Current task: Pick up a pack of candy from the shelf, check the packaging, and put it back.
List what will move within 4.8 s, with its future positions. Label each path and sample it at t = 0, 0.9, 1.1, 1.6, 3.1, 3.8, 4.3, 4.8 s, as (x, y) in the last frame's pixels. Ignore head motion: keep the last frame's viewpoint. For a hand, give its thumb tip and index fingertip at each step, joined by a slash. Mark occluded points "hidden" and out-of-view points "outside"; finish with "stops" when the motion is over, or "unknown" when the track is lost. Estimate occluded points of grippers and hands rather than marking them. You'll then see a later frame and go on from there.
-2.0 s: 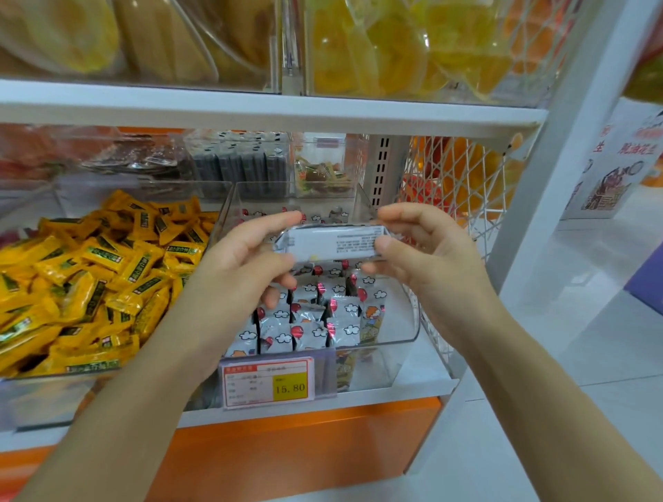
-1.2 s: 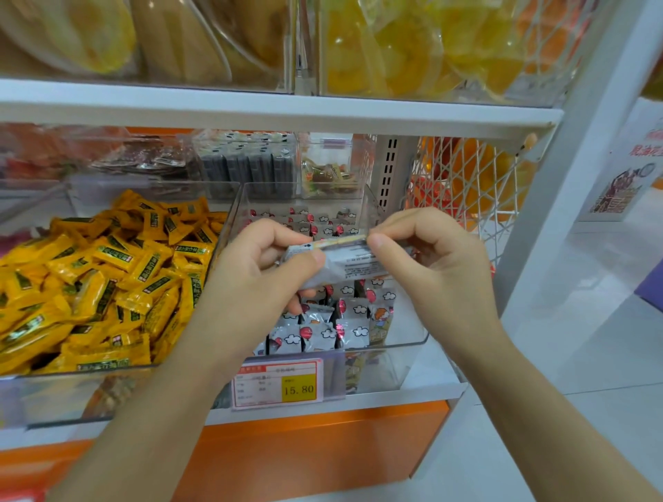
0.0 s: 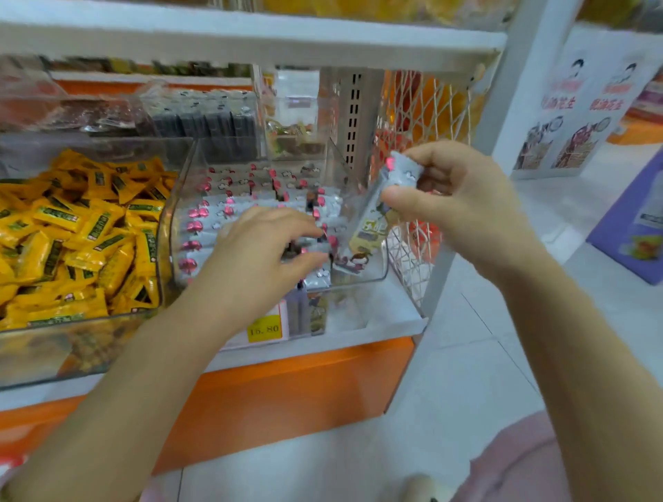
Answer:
silver cartoon candy pack: (375, 215) (343, 282) stops
silver cartoon candy pack: hidden hidden hidden (347, 218) (302, 185) (314, 201) (303, 207) (298, 192)
left hand: (327, 249)/(325, 228) (326, 256)/(311, 265) (326, 257)/(315, 264) (299, 219)/(305, 214) (251, 190)/(272, 180) (282, 205)/(282, 179) (275, 184)/(265, 206) (252, 172)/(263, 198)
right hand: (378, 192)/(389, 175) (359, 224)/(333, 221) (337, 231)/(331, 214) (356, 182)/(365, 183) (360, 171)/(348, 161) (344, 173)/(329, 181) (330, 176)/(317, 187) (325, 211)/(322, 157)

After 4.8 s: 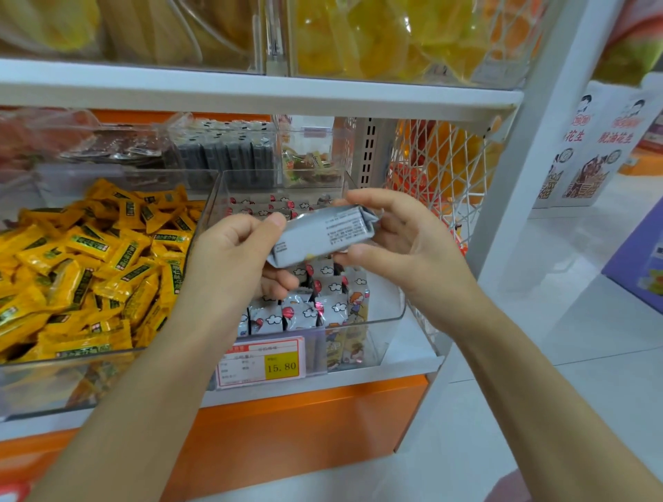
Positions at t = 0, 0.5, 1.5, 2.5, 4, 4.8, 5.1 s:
silver cartoon candy pack: (322, 235) (404, 220) (374, 264) (355, 285) stops
silver cartoon candy pack: hidden hidden hidden hidden (319, 222) (333, 237) (329, 242)
left hand: (277, 212)/(286, 237) (360, 269)/(351, 255) (361, 299)/(356, 308) (322, 256)/(327, 269) (261, 218)/(259, 235) (289, 225)/(305, 223) (303, 239)/(307, 212)
right hand: (346, 252)/(345, 200) (411, 205)/(412, 201) (362, 266)/(363, 224) (353, 235)/(339, 229) (368, 237)/(367, 198) (366, 235)/(363, 205) (360, 226)/(363, 218)

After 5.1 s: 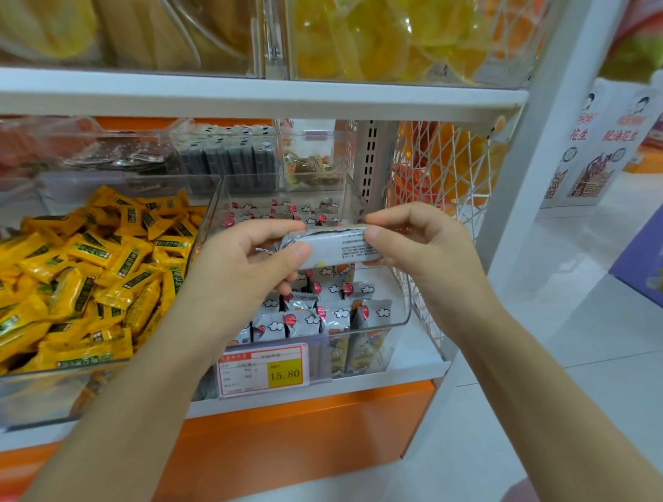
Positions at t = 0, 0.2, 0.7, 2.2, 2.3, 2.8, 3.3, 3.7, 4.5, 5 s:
silver cartoon candy pack: (331, 247) (333, 254) (330, 258) (351, 277) stops
silver cartoon candy pack: hidden hidden hidden hidden hidden hidden (351, 214) (322, 214) (319, 250) (316, 273)
left hand: (305, 244)/(309, 217) (312, 253)/(311, 226) (302, 233)/(299, 255) (331, 276)/(331, 269) (331, 276)/(329, 271) (329, 269)/(329, 266) (309, 241)/(309, 206) (256, 204)/(276, 226) (261, 246)/(280, 248) (262, 260)/(281, 258)
right hand: (363, 230)/(365, 222) (363, 229)/(368, 231) (355, 233)/(356, 233) (355, 260)/(328, 263) (361, 256)/(329, 260) (344, 243)/(338, 242) (397, 182)/(399, 182) (371, 207)/(373, 213) (370, 257)/(375, 243) (368, 285)/(379, 273)

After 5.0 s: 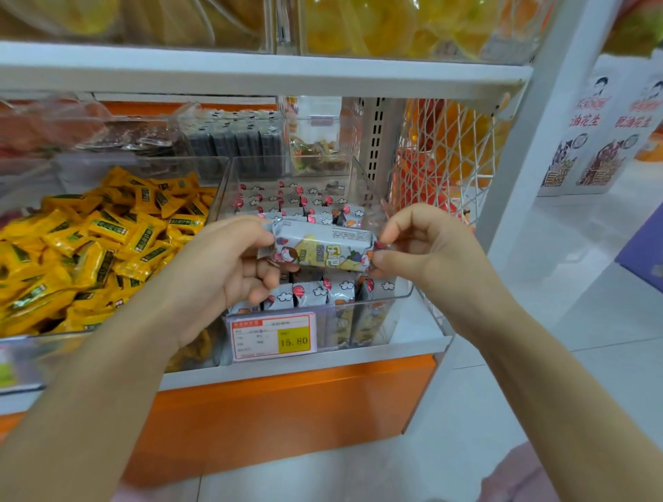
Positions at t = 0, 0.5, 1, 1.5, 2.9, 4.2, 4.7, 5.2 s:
silver cartoon candy pack: (323, 246) (323, 243) (327, 248) (323, 228) (349, 233) (357, 238) stops
silver cartoon candy pack: hidden hidden hidden hidden hidden hidden (348, 178) (346, 206)
left hand: (273, 233)/(290, 233) (288, 234)/(301, 222) (313, 240)/(299, 228) (281, 196)/(286, 230) (344, 238)/(337, 230) (329, 225)/(326, 222) (311, 216)/(313, 204) (296, 204)/(304, 203)
right hand: (373, 258)/(384, 245) (364, 239)/(373, 236) (355, 229)/(359, 238) (347, 240)/(343, 197) (338, 216)/(334, 203) (362, 201)/(356, 203) (374, 146)/(374, 145) (384, 198)/(386, 196)

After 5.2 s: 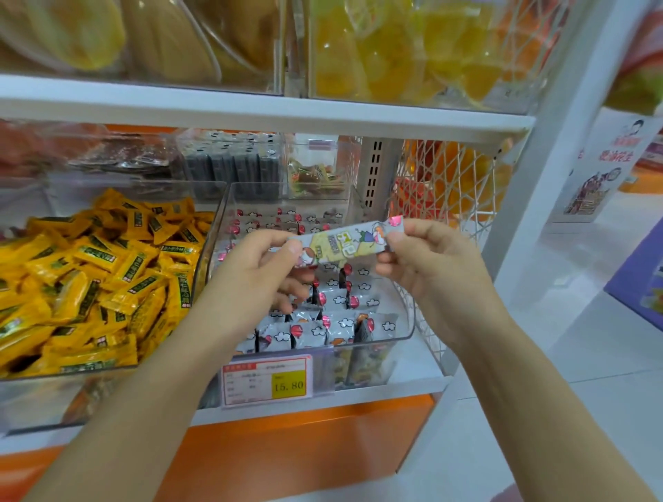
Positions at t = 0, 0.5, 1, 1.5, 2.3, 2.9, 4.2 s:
silver cartoon candy pack: (347, 242) (338, 235) (335, 249) (338, 261) (335, 264) (405, 224) (389, 215)
left hand: (295, 239)/(304, 237) (277, 225)/(285, 238) (283, 248)/(300, 224) (312, 258)/(325, 228) (302, 239)/(316, 256) (320, 236)/(319, 210) (362, 264)/(347, 253)
right hand: (386, 236)/(388, 233) (382, 252)/(388, 241) (381, 235)/(385, 247) (367, 249)/(361, 235) (362, 246)/(356, 228) (401, 219)/(423, 208) (388, 207)/(402, 197)

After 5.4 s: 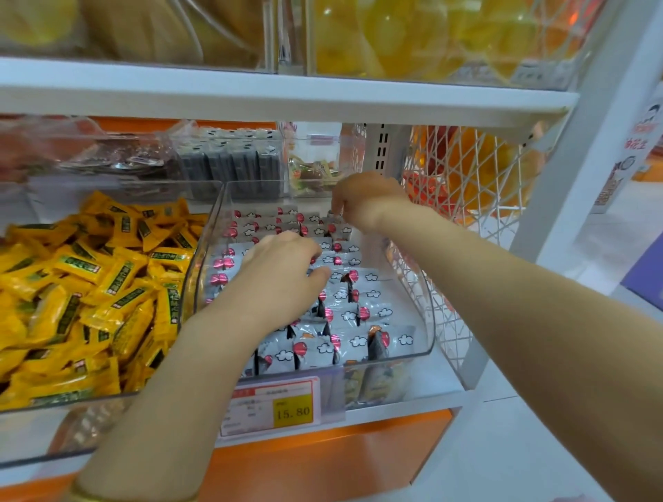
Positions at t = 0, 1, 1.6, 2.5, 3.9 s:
silver cartoon candy pack: hidden (346, 255) (342, 252) (347, 259) (343, 291)
left hand: (330, 261)/(316, 256) (278, 249)/(295, 248) (264, 257)/(276, 233) (299, 273)/(300, 234) (314, 263)/(307, 292)
right hand: (350, 207)/(338, 209) (395, 249)/(399, 256) (421, 248)/(398, 258) (399, 270)/(391, 241) (376, 265)/(365, 274)

